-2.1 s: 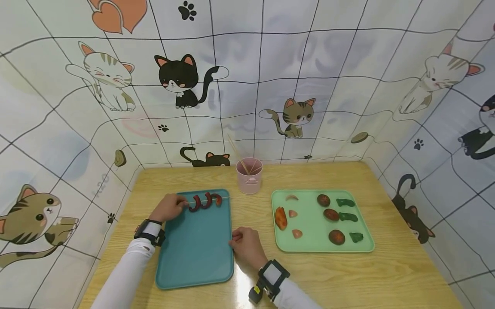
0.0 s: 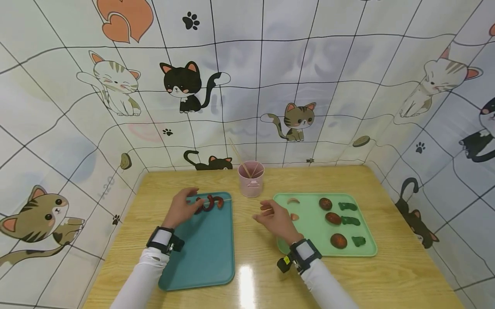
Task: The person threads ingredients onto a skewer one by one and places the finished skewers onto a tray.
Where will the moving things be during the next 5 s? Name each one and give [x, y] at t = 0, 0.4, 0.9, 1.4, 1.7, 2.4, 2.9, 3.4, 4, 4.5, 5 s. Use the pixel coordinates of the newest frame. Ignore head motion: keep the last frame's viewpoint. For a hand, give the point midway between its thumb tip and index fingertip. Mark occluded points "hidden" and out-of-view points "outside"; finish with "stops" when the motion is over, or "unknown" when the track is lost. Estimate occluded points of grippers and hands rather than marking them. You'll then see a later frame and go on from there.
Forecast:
thin wooden skewer: [263, 160] [263, 160] [263, 160] [263, 160] [264, 160] [263, 159] [268, 154] [278, 146] [287, 163] [277, 181] [272, 199]
left hand: [204, 195] [220, 191] [236, 182] [249, 174] [253, 175] [253, 175] [253, 175] [246, 174] [238, 189] [252, 207] [254, 228]
right hand: [260, 209] [268, 193] [270, 175] [267, 161] [265, 161] [264, 160] [268, 154] [277, 147] [284, 167] [272, 189] [270, 203]

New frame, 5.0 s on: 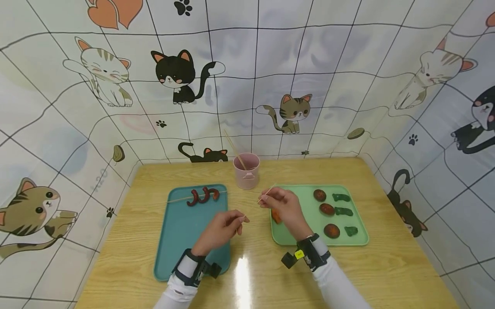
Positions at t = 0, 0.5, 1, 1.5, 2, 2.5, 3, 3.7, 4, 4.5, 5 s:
orange chicken wing: [276, 215] [276, 215] [276, 215] [276, 209] [276, 208] [277, 206] [277, 196] [278, 189] [279, 189] [278, 189] [267, 198]
thin wooden skewer: [267, 192] [262, 196] [250, 203] [248, 204] [247, 206] [246, 206] [249, 208] [251, 214] stops
left hand: [249, 220] [244, 225] [235, 226] [232, 228] [232, 230] [231, 231] [235, 233] [242, 237] [241, 236] [241, 235] [239, 232]
right hand: [265, 196] [261, 198] [279, 194] [279, 205] [279, 209] [278, 207] [282, 190] [285, 185] [286, 185] [285, 185] [276, 195]

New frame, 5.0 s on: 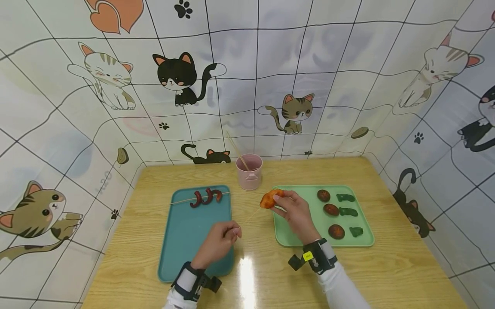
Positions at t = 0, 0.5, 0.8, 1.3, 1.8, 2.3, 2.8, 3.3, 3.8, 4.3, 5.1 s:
orange chicken wing: [270, 199] [258, 211] [257, 212] [250, 212] [231, 207] [214, 207] [209, 207] [209, 210] stops
thin wooden skewer: [252, 214] [247, 218] [245, 219] [236, 221] [217, 214] [199, 212] [196, 211] [196, 214] [195, 213] [195, 213] [190, 214]
left hand: [242, 233] [240, 231] [238, 232] [233, 230] [212, 222] [193, 217] [186, 217] [186, 220] [189, 215] [189, 216] [194, 209]
right hand: [278, 195] [265, 208] [263, 210] [257, 212] [249, 219] [235, 229] [234, 235] stops

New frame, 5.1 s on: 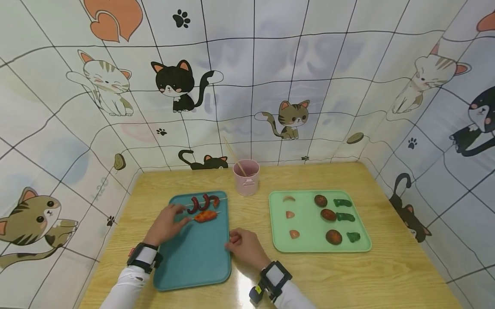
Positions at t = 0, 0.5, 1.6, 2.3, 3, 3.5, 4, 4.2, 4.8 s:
thin wooden skewer: hidden hidden hidden hidden [238, 163] [243, 159] [252, 149] [255, 148] [271, 147]
left hand: [191, 214] [204, 201] [233, 177] [246, 171] [245, 173] [246, 173] [246, 173] [247, 173] [236, 175]
right hand: [230, 239] [242, 216] [252, 169] [245, 166] [243, 168] [244, 165] [251, 155] [254, 153] [267, 156]

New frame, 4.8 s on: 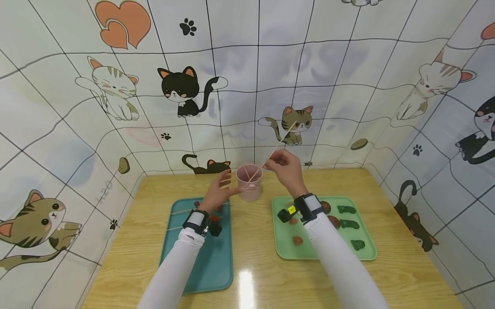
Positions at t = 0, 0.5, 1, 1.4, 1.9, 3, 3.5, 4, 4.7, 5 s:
thin wooden skewer: [275, 152] [280, 173] [274, 198] [269, 210] [262, 210] [243, 211] [242, 214] [243, 214] [247, 217] [252, 222]
brown mushroom: [334, 222] [334, 222] [334, 222] [334, 222] [334, 222] hidden [329, 220] [327, 218] [312, 208] [306, 207]
left hand: [239, 179] [248, 199] [259, 229] [253, 237] [242, 239] [226, 240] [227, 242] [226, 243] [230, 245] [234, 247]
right hand: [270, 161] [275, 184] [267, 214] [261, 223] [259, 223] [325, 210] [329, 219] [325, 218] [314, 207] [310, 204]

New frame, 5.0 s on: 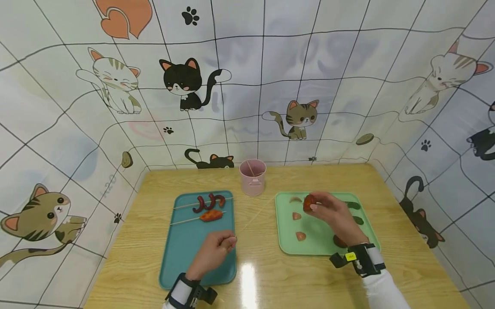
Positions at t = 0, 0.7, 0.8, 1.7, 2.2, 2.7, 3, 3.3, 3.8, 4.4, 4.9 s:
thin wooden skewer: [255, 218] [263, 222] [263, 222] [264, 223] [262, 223] [260, 224] [260, 224] [259, 225] [260, 225] stops
brown mushroom: [310, 203] [294, 198] [292, 199] [290, 201] [288, 203] [286, 206] [286, 207] [285, 209] stops
right hand: [314, 201] [298, 197] [296, 198] [294, 202] [291, 203] [292, 204] [292, 204] [292, 207] stops

